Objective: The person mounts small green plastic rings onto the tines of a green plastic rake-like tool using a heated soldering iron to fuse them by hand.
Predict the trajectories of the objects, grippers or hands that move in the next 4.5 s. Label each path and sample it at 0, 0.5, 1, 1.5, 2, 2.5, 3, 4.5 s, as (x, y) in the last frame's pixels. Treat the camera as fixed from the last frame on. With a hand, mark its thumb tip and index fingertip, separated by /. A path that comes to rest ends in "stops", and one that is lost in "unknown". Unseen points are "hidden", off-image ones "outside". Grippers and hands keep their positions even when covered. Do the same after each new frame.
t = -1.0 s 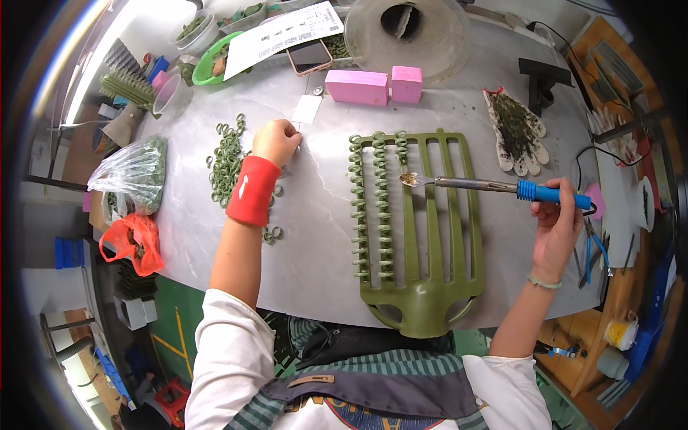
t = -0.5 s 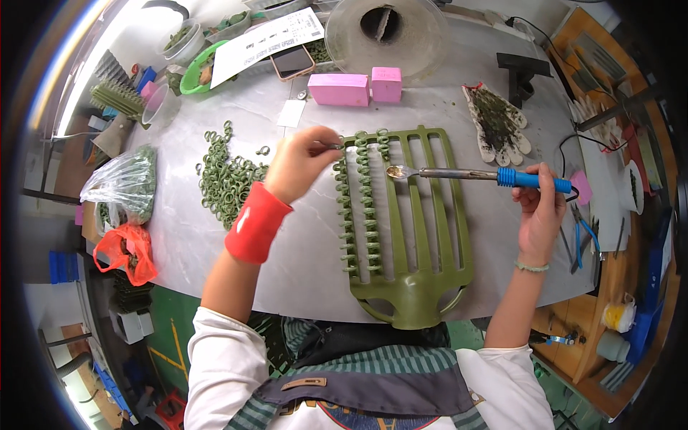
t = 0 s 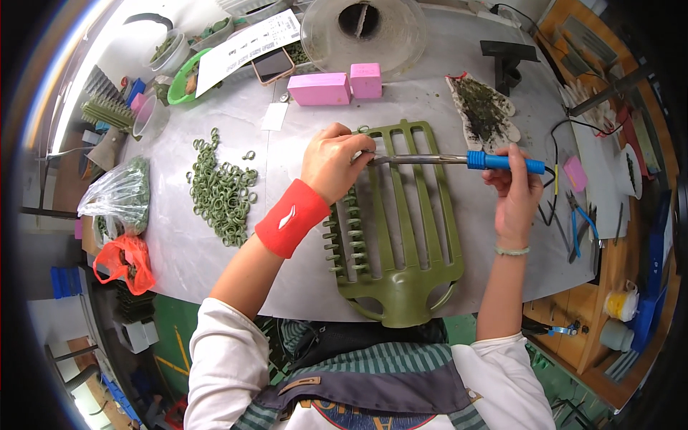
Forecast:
soldering iron with blue handle: (454, 159) (469, 176) (471, 174) (460, 167) (472, 183) (475, 184) (468, 178) (469, 185)
small green plastic ring: (249, 155) (256, 154) (314, 149) (375, 167) (375, 167) (375, 167) hidden hidden
small green plastic ring: hidden hidden hidden hidden hidden (259, 162) (373, 176) hidden
left hand: (369, 154)/(371, 147) (259, 152)/(252, 151) (316, 155)/(311, 146) (374, 166)/(375, 158) (273, 151)/(273, 143) (263, 164)/(256, 162) (372, 174)/(375, 165) (377, 184)/(379, 177)
right hand: (515, 150)/(503, 153) (541, 161)/(527, 169) (542, 162)/(527, 167) (522, 158)/(509, 163) (546, 166)/(531, 174) (549, 170)/(534, 176) (533, 166)/(519, 170) (531, 173)/(517, 177)

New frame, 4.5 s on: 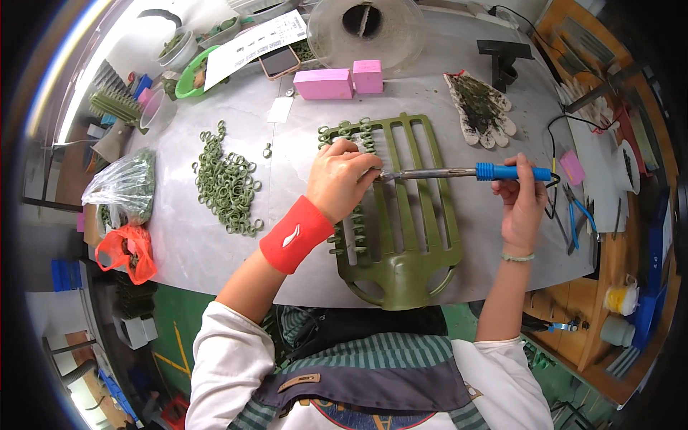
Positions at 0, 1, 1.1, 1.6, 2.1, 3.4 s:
soldering iron with blue handle: (463, 172) (472, 187) (471, 186) (475, 184) (465, 180) (468, 190)
small green plastic ring: (267, 152) (261, 160) (265, 164) (352, 178) (379, 185) hidden
left hand: (375, 172)/(377, 165) (266, 163)/(267, 156) (270, 165)/(271, 159) (353, 181)/(358, 171) (375, 183)/(378, 176) (375, 192)/(380, 184)
right hand: (523, 159)/(510, 164) (543, 165)/(529, 174) (544, 164)/(529, 174) (542, 167)/(530, 175) (525, 165)/(513, 169) (531, 174)/(518, 179)

